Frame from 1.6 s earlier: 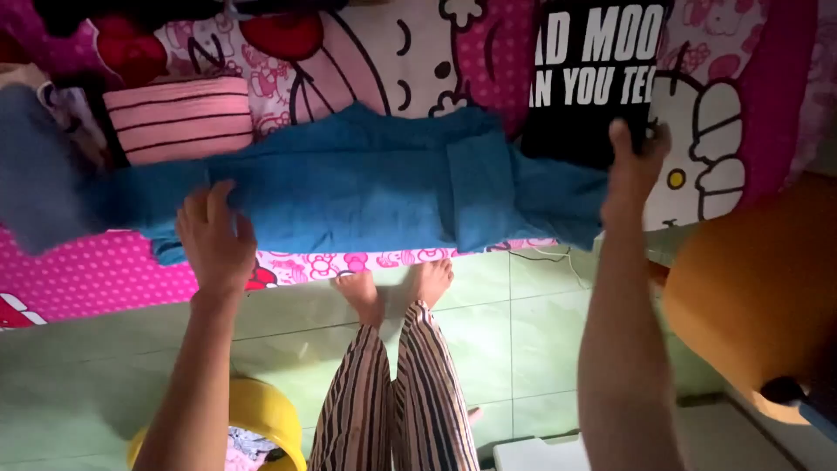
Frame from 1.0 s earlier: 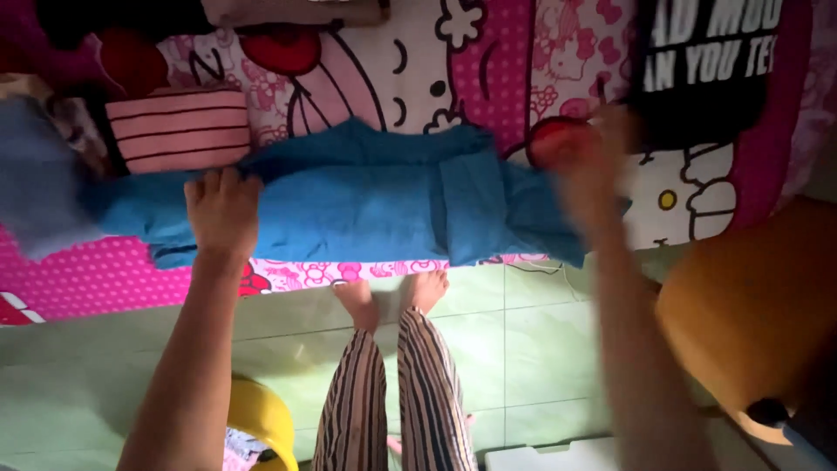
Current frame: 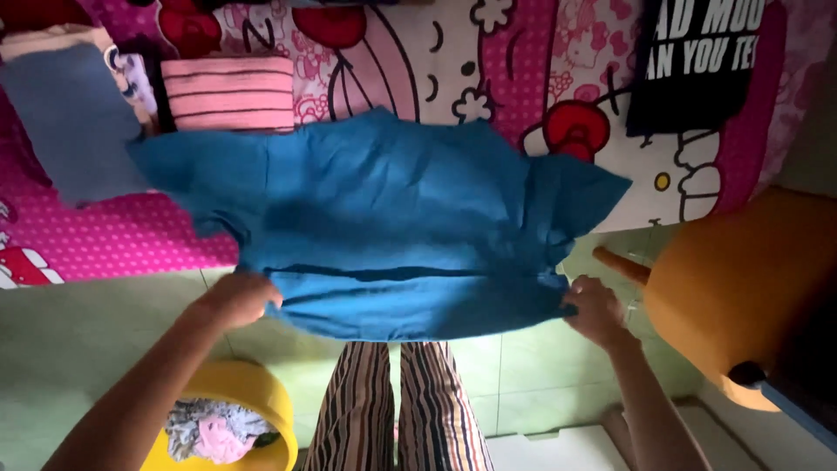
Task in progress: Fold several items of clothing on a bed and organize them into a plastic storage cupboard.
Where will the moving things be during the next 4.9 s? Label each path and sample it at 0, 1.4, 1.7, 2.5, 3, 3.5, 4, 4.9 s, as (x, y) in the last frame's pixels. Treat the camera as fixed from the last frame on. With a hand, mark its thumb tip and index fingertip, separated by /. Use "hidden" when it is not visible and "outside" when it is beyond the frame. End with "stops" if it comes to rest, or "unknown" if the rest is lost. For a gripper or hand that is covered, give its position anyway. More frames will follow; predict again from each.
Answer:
teal T-shirt: (392, 229) (420, 184) (418, 176) (416, 177) (419, 187) (445, 179) (432, 184) (424, 182)
left hand: (261, 307)/(278, 312) (277, 190)/(275, 187) (247, 159)/(239, 136) (262, 217)/(257, 221) (252, 247)/(234, 239) (324, 163)/(308, 124) (251, 198)/(250, 195) (247, 138)/(235, 124)
right hand: (564, 314)/(563, 305) (570, 239)/(587, 237) (613, 185)/(633, 174) (591, 212)/(612, 204) (639, 235)/(643, 236) (565, 165)/(599, 123) (617, 197)/(619, 190) (626, 152)/(626, 150)

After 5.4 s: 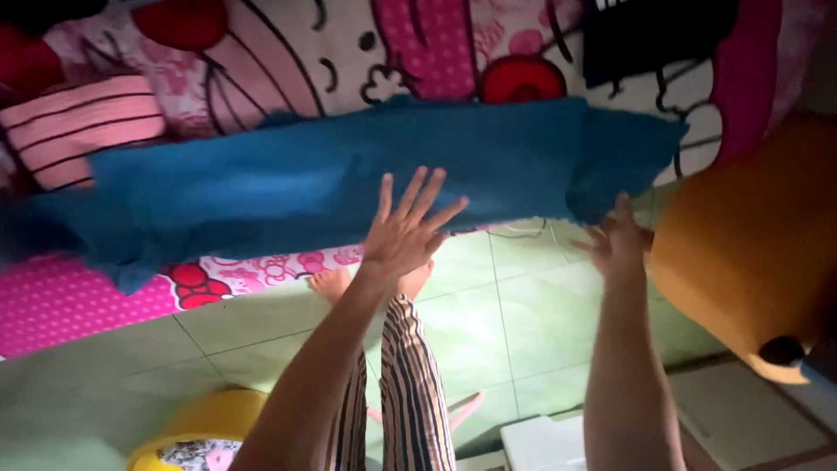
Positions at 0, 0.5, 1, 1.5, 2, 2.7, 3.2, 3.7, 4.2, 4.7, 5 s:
teal T-shirt: (373, 173) (318, 184) (307, 182) (297, 185) (309, 178) (271, 202) (363, 177) (369, 177) (385, 178) (416, 168) (366, 174)
left hand: (445, 234)/(462, 199) (352, 158)/(376, 144) (416, 205)/(382, 155) (348, 230)/(332, 209) (173, 241)/(150, 256) (127, 268)/(119, 249) (268, 262)/(206, 230) (303, 261)/(288, 220) (275, 222)/(249, 206) (403, 196)/(375, 148) (309, 213)/(312, 193)
right hand: (624, 193)/(606, 197) (443, 228)/(444, 205) (490, 188)/(527, 170) (433, 219)/(428, 182) (240, 274)/(172, 251) (245, 262)/(232, 223) (325, 205)/(343, 168) (328, 225)/(325, 190) (495, 175)/(542, 152) (455, 200)/(491, 160) (354, 237)/(358, 190)

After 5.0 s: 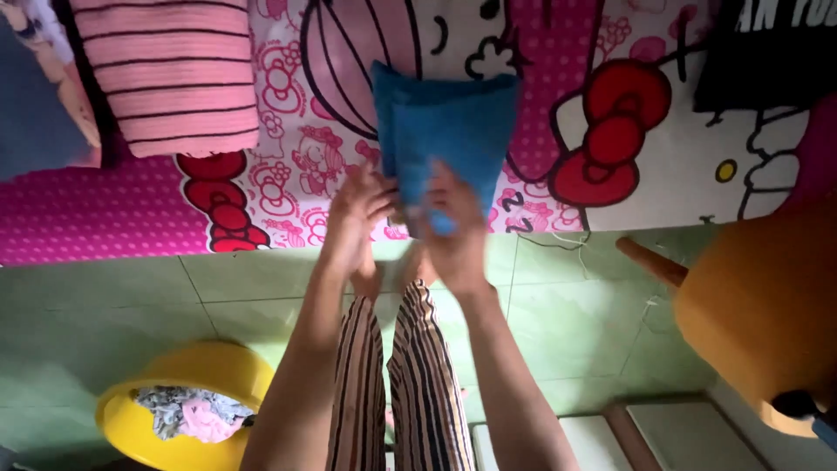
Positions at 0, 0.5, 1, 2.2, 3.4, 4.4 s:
teal T-shirt: (445, 144) (441, 144) (438, 147) (469, 140) (762, 108) outside
left hand: (376, 171)/(374, 152) (394, 172)/(355, 125) (381, 102)/(386, 94) (357, 121)/(396, 126) (744, 151)/(704, 85) outside
right hand: (420, 208)/(443, 159) (441, 181)/(459, 137) (434, 163)/(455, 116) (410, 200)/(431, 150) (804, 122)/outside outside

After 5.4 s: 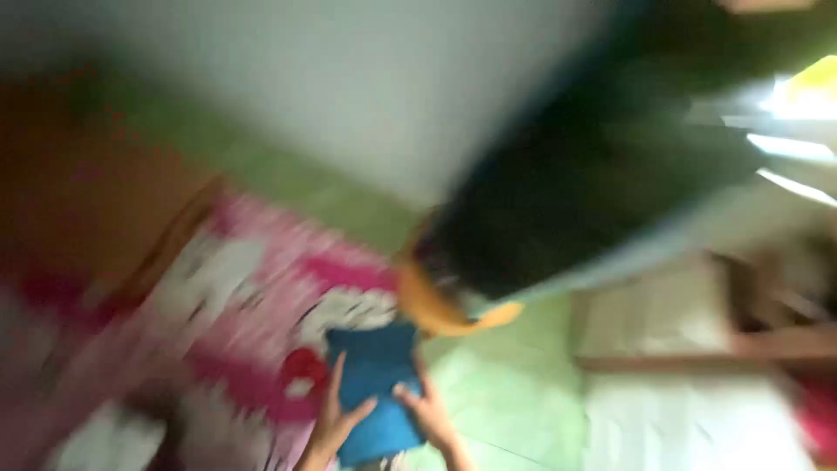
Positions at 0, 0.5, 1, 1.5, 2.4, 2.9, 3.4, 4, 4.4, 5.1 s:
teal T-shirt: (375, 390) (591, 363) outside outside outside outside outside outside outside hidden
left hand: (374, 399)/(342, 353) (589, 366)/(581, 306) outside outside outside outside outside outside outside outside
right hand: (394, 387)/(413, 352) (616, 375)/(645, 367) outside outside outside outside outside outside outside (426, 449)/outside

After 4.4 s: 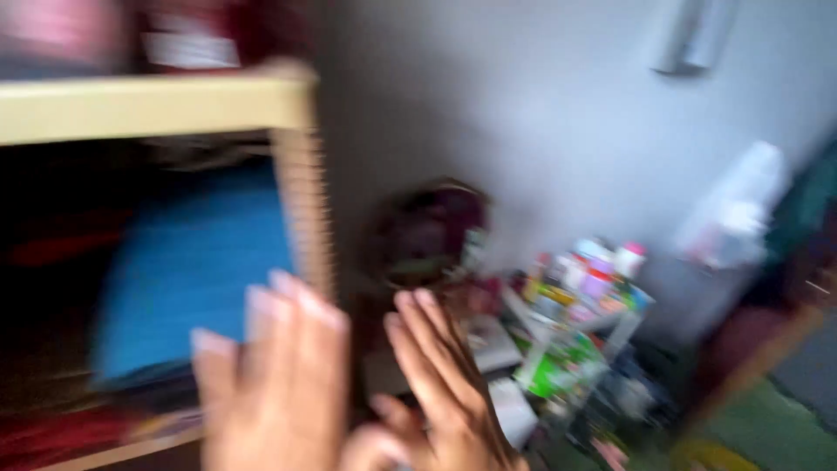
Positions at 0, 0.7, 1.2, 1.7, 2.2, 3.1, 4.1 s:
left hand: (405, 426)/(319, 304) outside outside outside outside outside outside
right hand: (389, 399)/(398, 324) outside outside outside outside outside outside

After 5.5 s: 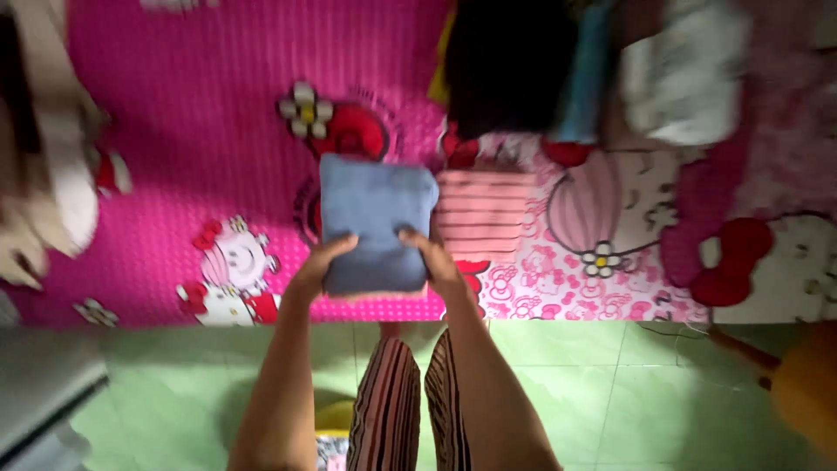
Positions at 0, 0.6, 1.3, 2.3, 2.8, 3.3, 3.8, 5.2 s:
stack of folded clothes with blue-gray top: (377, 225) outside outside hidden hidden hidden hidden hidden
left hand: (365, 239)/(355, 228) outside/(724, 455) outside unknown
right hand: (393, 228)/(418, 205) outside outside unknown

